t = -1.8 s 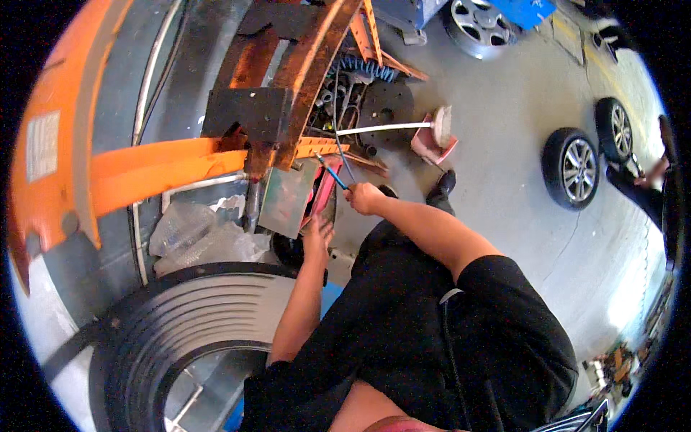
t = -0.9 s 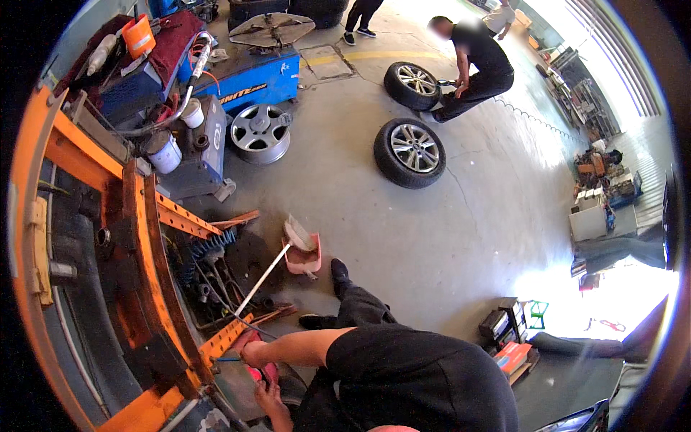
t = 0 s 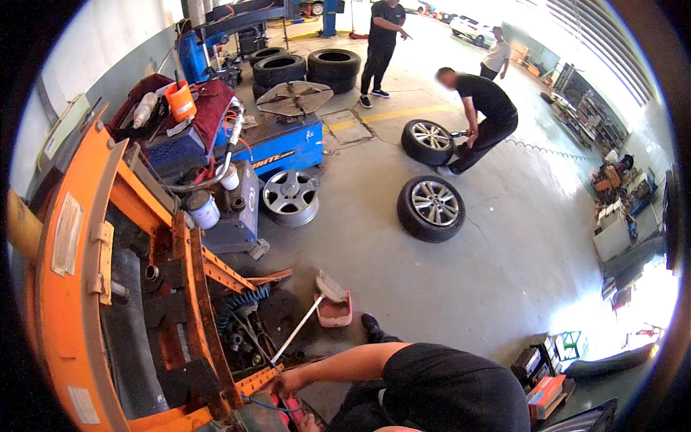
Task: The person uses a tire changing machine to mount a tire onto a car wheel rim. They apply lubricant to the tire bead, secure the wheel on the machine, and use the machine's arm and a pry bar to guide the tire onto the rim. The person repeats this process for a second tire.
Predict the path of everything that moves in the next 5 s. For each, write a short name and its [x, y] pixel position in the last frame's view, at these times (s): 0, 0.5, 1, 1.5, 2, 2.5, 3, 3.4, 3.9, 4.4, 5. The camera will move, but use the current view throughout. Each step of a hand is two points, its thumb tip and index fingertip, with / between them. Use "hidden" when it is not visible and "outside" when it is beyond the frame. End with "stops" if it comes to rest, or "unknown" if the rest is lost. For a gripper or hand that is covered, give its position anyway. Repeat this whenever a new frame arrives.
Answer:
white-handled broom: [301, 323] [301, 323] [301, 323] [301, 323] [301, 323] [301, 323] [308, 317] [328, 306] [364, 285] [449, 268] [499, 299]
pink long-handled dustpan: [335, 311] [335, 311] [335, 311] [335, 311] [335, 311] [335, 311] [335, 311] [335, 311] [349, 304] [406, 273] [464, 285]
left hand: [315, 408]/[312, 410] [325, 399]/[318, 404] [374, 360]/[368, 363] [362, 375]/[355, 379] [338, 354]/[334, 357] [313, 340]/[306, 340] [293, 343]/[288, 343] [338, 323]/[338, 330] [371, 307]/[374, 314] [423, 274]/[417, 283] [484, 268]/[477, 270]
right hand: [283, 400]/[272, 395] [373, 361]/[368, 357] [451, 321]/[450, 320] [460, 333]/[460, 335] [431, 300]/[432, 301] [390, 320]/[391, 322] [387, 335]/[389, 339] [350, 326]/[353, 331] [372, 304]/[369, 313] [440, 281]/[433, 290] [491, 294]/[484, 298]

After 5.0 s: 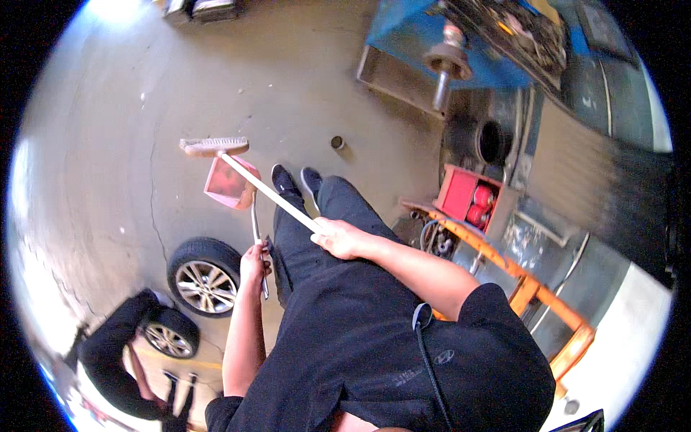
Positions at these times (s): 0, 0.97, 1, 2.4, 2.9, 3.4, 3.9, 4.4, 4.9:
white-handled broom: [270, 194] [258, 191] [255, 194] [229, 172] [237, 171] [232, 173] [216, 189] [166, 182] [130, 185]
pink long-handled dustpan: [231, 183] [219, 177] [216, 181] [239, 144] [233, 140] [230, 132] [213, 132] [161, 166] [157, 201]
small dark metal sleeve: [338, 143] hidden hidden [340, 212] [422, 219] hidden hidden hidden hidden
left hand: [259, 245]/[265, 244] [217, 220]/[230, 231] [217, 220]/[229, 231] [222, 216]/[220, 220] [229, 194]/[224, 198] [220, 195]/[215, 200] [214, 223]/[212, 227] [175, 199]/[179, 204] [130, 186]/[136, 185]
right hand: [311, 238]/[317, 233] [278, 239]/[286, 236] [277, 240]/[284, 236] [328, 207]/[339, 214] [400, 247]/[396, 247] [285, 241]/[282, 240] [356, 207]/[358, 212] [261, 100]/[260, 104] [180, 22]/[186, 23]

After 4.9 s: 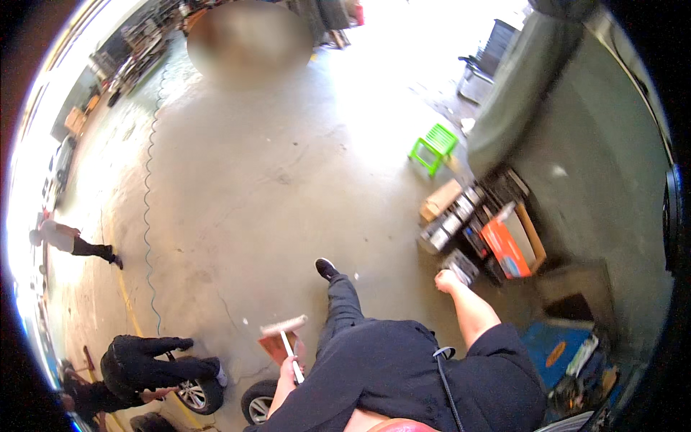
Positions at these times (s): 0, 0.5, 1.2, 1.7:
white-handled broom: [289, 349] [241, 260] [206, 165] [190, 107]
pink long-handled dustpan: [278, 346] [232, 259] [196, 166] [183, 107]
left hand: [292, 356]/[296, 358] [244, 260]/[247, 267] [210, 166]/[212, 169] [191, 107]/[191, 110]
right hand: [436, 285]/[437, 288] [370, 222]/[370, 226] [251, 77]/[254, 80] [257, 68]/[258, 70]

